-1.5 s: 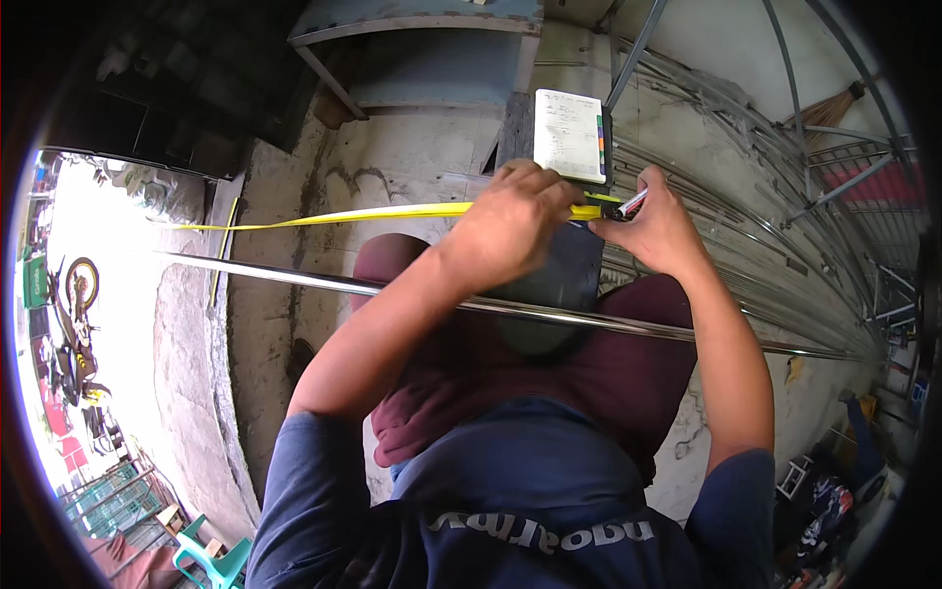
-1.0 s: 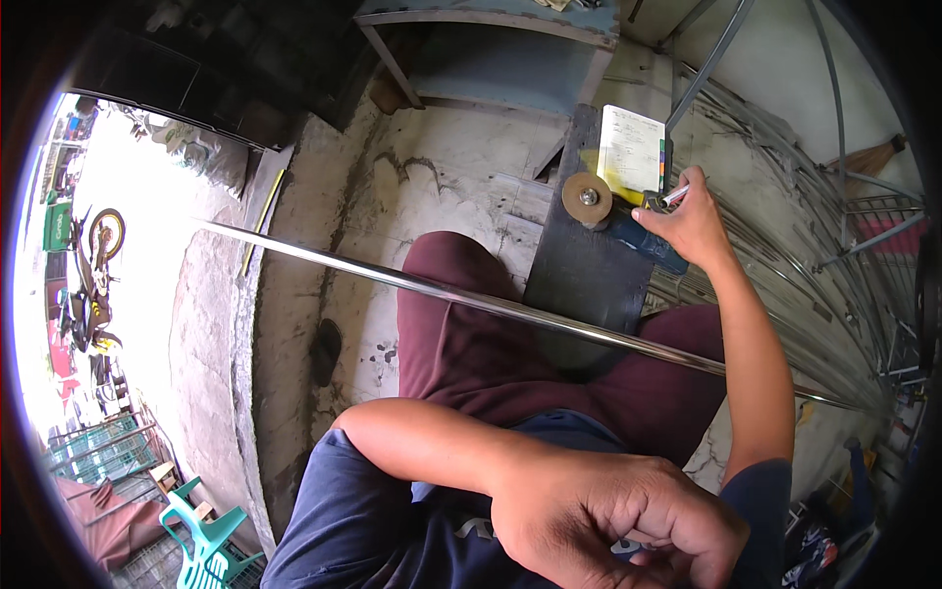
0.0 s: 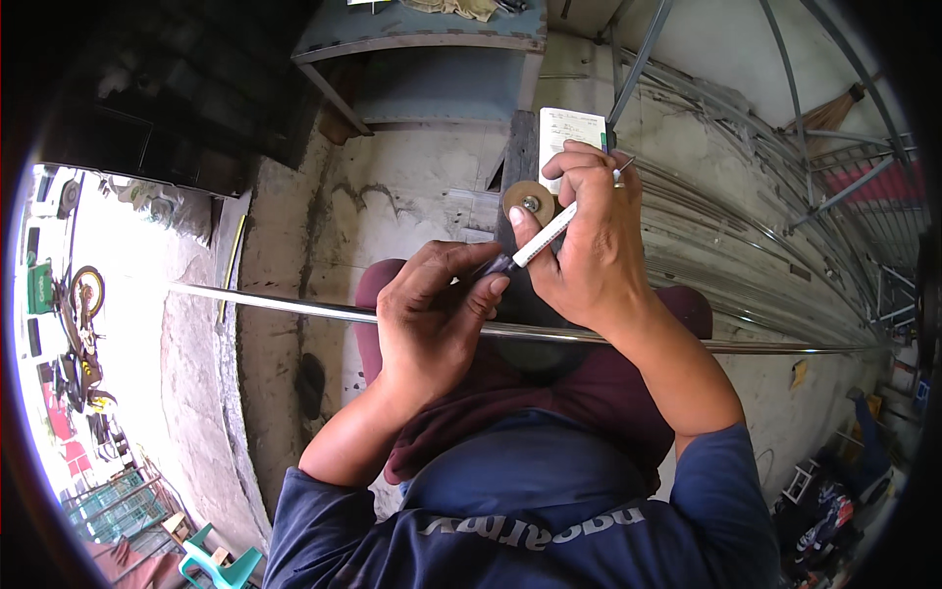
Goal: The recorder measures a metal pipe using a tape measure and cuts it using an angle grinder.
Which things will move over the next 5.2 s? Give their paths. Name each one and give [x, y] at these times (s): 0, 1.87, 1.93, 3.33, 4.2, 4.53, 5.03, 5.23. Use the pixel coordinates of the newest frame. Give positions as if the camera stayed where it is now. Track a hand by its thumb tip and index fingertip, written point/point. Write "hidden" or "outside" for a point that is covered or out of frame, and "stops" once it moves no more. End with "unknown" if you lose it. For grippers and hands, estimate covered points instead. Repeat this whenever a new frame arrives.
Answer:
white marker pen: [545, 236] [642, 348] [640, 359] [603, 349] [594, 351] [568, 286] [541, 297] [598, 338]
long shiny steel pipe: [515, 331] [504, 340] [521, 340] [425, 327] [537, 362] stops
flexible yellow strip: [233, 265] [233, 262] [237, 262] [554, 260] [521, 300] [528, 305] [530, 358] [528, 363]
left hand: [503, 284]/[494, 254] [237, 281]/[224, 282] [244, 282]/[234, 285] [522, 381]/[523, 370] [512, 361]/[514, 368] [523, 365]/[520, 362] [531, 381]/[528, 343] [534, 378]/[529, 347]
right hand: [524, 215]/[552, 173] [628, 349]/[636, 302] [614, 356]/[623, 310] [564, 349]/[596, 329] [563, 339]/[600, 325] [525, 302]/[558, 287] [527, 323]/[560, 315] [568, 340]/[603, 326]

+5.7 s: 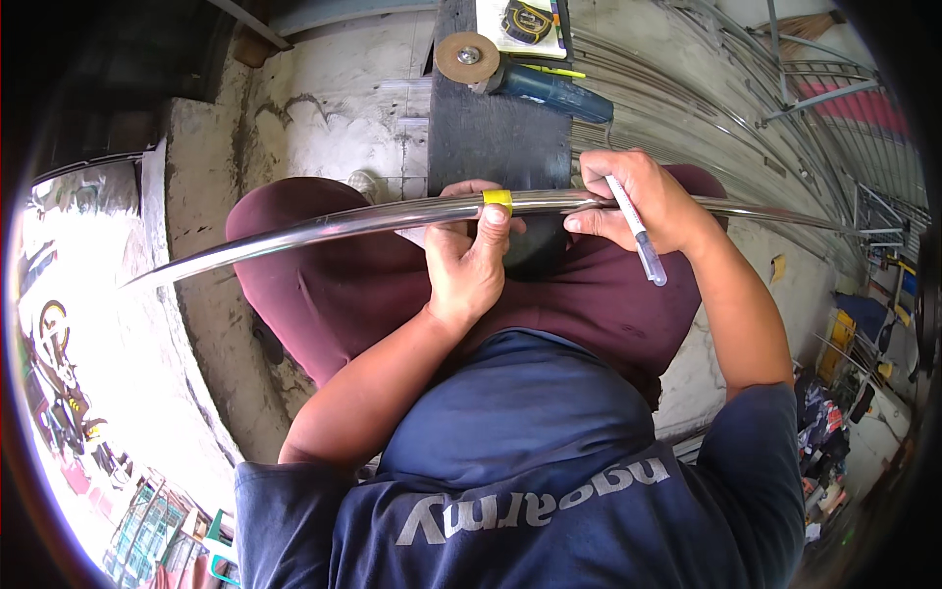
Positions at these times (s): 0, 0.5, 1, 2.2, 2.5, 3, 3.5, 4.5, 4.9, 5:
white marker pen: [631, 221] [621, 256] [611, 247] [587, 234] [597, 262] [594, 269] [591, 275] [588, 280] [643, 271] [662, 277]
long shiny steel pipe: [518, 202] [520, 227] [512, 220] [523, 227] [522, 231] stops
flexible yellow strip: [497, 199] [494, 230] [489, 221] [490, 226] [488, 234] [487, 236] stops
left hand: [506, 205]/[498, 194] [497, 242]/[504, 229] [493, 227]/[499, 244] [494, 234]/[514, 255] [493, 245]/[513, 262] [494, 247]/[498, 276] unknown
right hand: [572, 229]/[617, 194] [568, 252]/[618, 229] [557, 242]/[598, 216] [533, 215]/[548, 189] [551, 248]/[570, 227] [545, 247]/[555, 225] [544, 248]/[574, 240] [544, 251]/[573, 245] [578, 246]/[572, 182] [583, 279]/[567, 205]

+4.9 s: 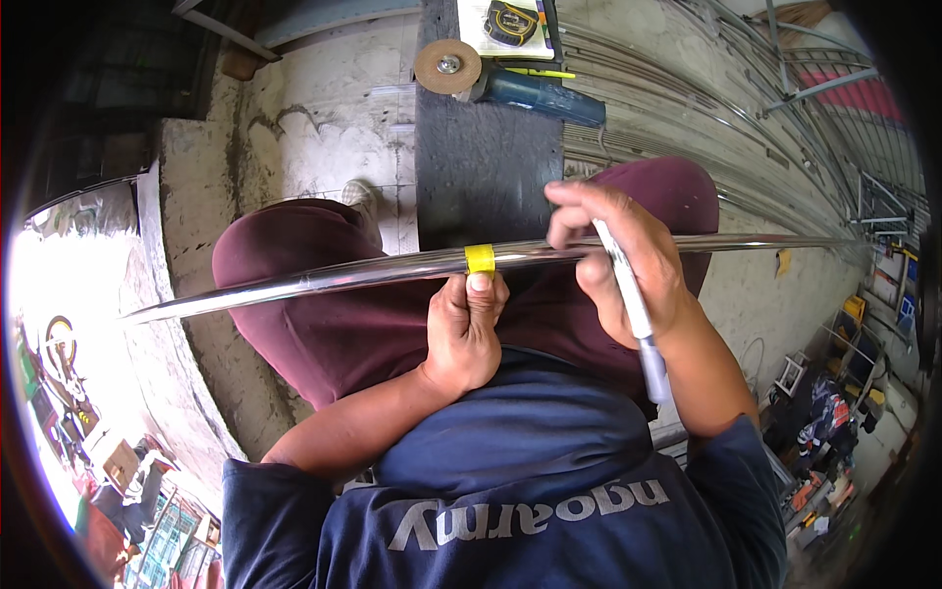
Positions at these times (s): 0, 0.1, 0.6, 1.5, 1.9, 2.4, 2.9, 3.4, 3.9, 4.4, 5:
white marker pen: [630, 297] [650, 304] [600, 314] [573, 327] [584, 307] [589, 289] [587, 282] [529, 159] [499, 197] [492, 173] [503, 145]
right hand: [560, 273]/[554, 203] [564, 309]/[550, 227] [523, 311]/[540, 281] [512, 311]/[541, 292] [512, 305]/[546, 277] [516, 293]/[549, 263] [516, 280]/[547, 252] [504, 181]/[519, 179] [480, 224]/[499, 235] [476, 206]/[488, 185] [486, 192]/[493, 150]

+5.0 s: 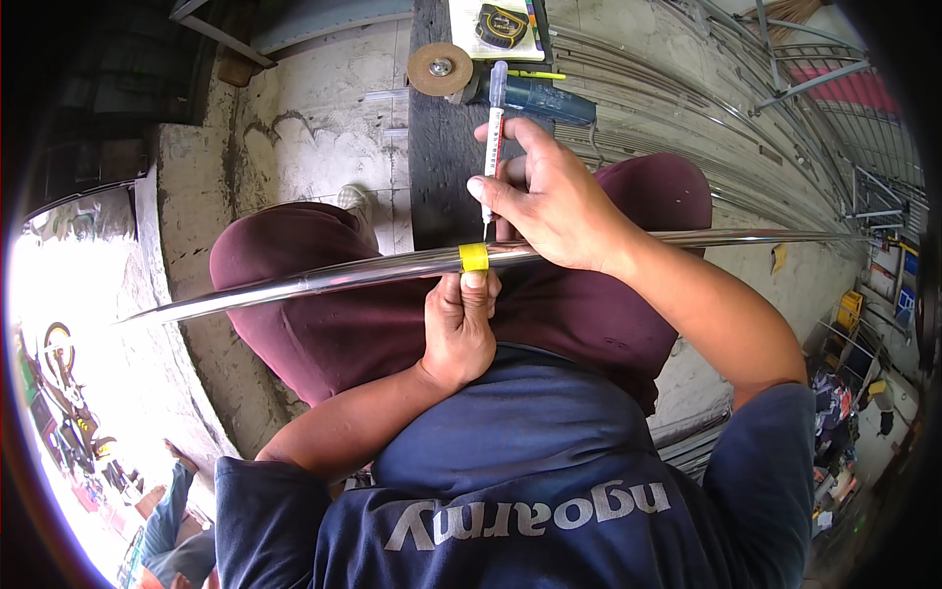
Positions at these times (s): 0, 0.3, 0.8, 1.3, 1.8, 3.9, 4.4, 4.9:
white marker pen: [493, 144] [502, 141] [523, 144] [575, 320] [560, 331] [557, 242] [623, 168] [627, 86]
long shiny steel pipe: [500, 253] [500, 254] [500, 254] [498, 252] [496, 252] [491, 231] [483, 151] [513, 72]
flexible yellow strip: [474, 256] [472, 257] [473, 258] [472, 257] [471, 260] [450, 308] [434, 222] [439, 118]
left hand: [476, 268]/[490, 293] [475, 267]/[491, 292] [476, 268]/[490, 293] [476, 267]/[490, 290] [476, 268]/[489, 291] [430, 252]/[443, 243] [462, 246]/[467, 266] [405, 207]/[401, 212]
right hand: [477, 190]/[483, 150] [480, 192]/[484, 142] [495, 191]/[505, 141] [511, 311]/[556, 293] [506, 315]/[538, 299] [535, 239]/[554, 213] [606, 148]/[621, 132] [608, 82]/[631, 62]

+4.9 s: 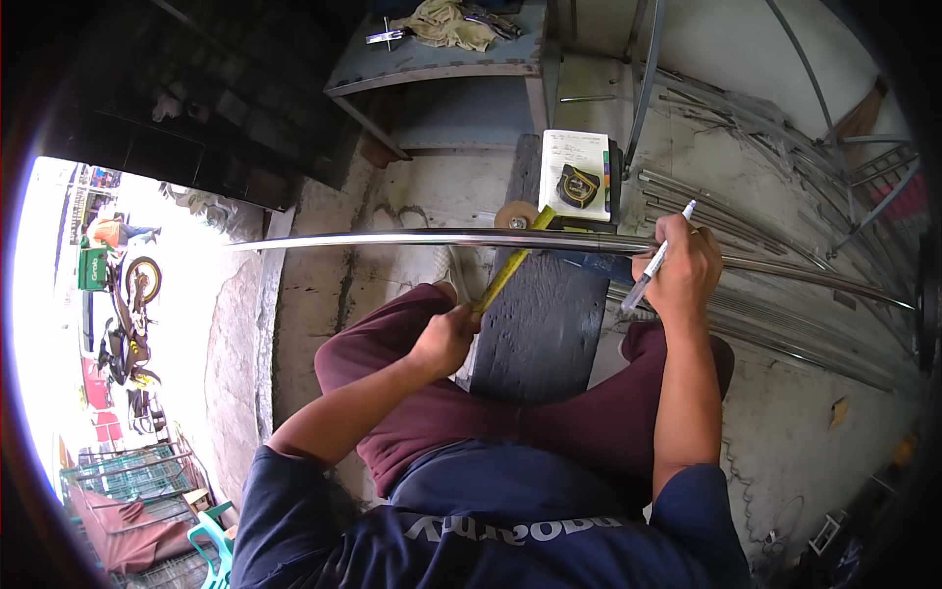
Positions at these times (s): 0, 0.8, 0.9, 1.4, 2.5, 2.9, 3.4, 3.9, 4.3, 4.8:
white marker pen: [658, 256] [641, 241] [640, 240] [640, 236] [630, 241] [620, 266] [517, 50] hidden hidden hidden
long shiny steel pipe: [567, 240] [603, 240] [604, 239] [607, 243] [597, 250] [580, 253] [569, 250] [579, 234] [571, 218] [559, 224]
flexible yellow strip: [509, 267] [493, 61] stops
blue angle grinder: [567, 253] [567, 253] [567, 253] [567, 253] [567, 253] [567, 253] [567, 253] [567, 253] [567, 253] [571, 277]
left hand: [477, 325]/[474, 328] [547, 95]/[541, 82] [567, 122]/[559, 105] [601, 235]/[606, 225] [634, 205]/[659, 205] [623, 237]/[653, 230] [500, 60]/[500, 54] [495, 169]/[473, 180] [483, 217]/[445, 227] [496, 221]/[463, 229]
right hand: [646, 250]/[659, 235] [633, 244]/[643, 226] [634, 244]/[645, 225] [632, 247]/[639, 230] [620, 259]/[619, 245] [621, 261]/[612, 248] [630, 265]/[625, 193] [636, 246]/[628, 175] [645, 227]/[645, 194] [581, 303]/[588, 267]

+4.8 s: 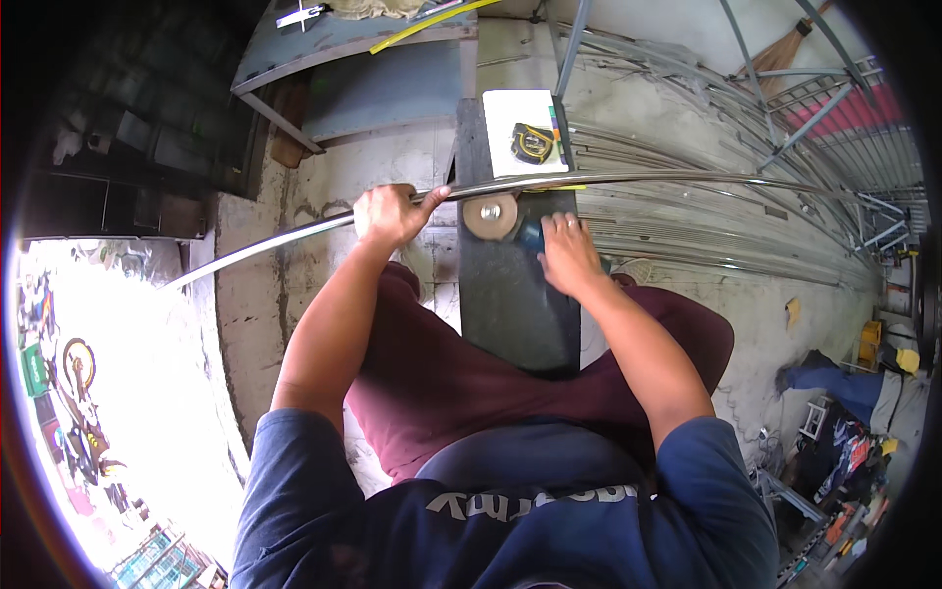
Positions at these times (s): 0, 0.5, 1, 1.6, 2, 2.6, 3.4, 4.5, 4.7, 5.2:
long shiny steel pipe: [515, 183] [542, 216] [533, 208] [524, 211] [504, 211] [523, 204] [519, 189] [554, 192] [537, 193] [538, 199]
blue angle grinder: [534, 234] [583, 301] [694, 287] [647, 270] [635, 263] [641, 271] [626, 263] [651, 265] stops
left hand: [451, 191]/[409, 208] [457, 226]/[420, 234] [407, 228]/[387, 217] [413, 222]/[399, 235] [387, 226]/[377, 229] [411, 222]/[398, 228] [406, 205]/[398, 206] [478, 196]/[420, 182] [477, 200]/[416, 186] [466, 204]/[418, 208]
right hand: [545, 258]/[547, 221] [583, 317]/[589, 281] [700, 270]/[674, 249] [640, 262]/[635, 238] [619, 262]/[619, 230] [628, 264]/[632, 239] [611, 257]/[620, 220] [635, 254]/[640, 234] stops

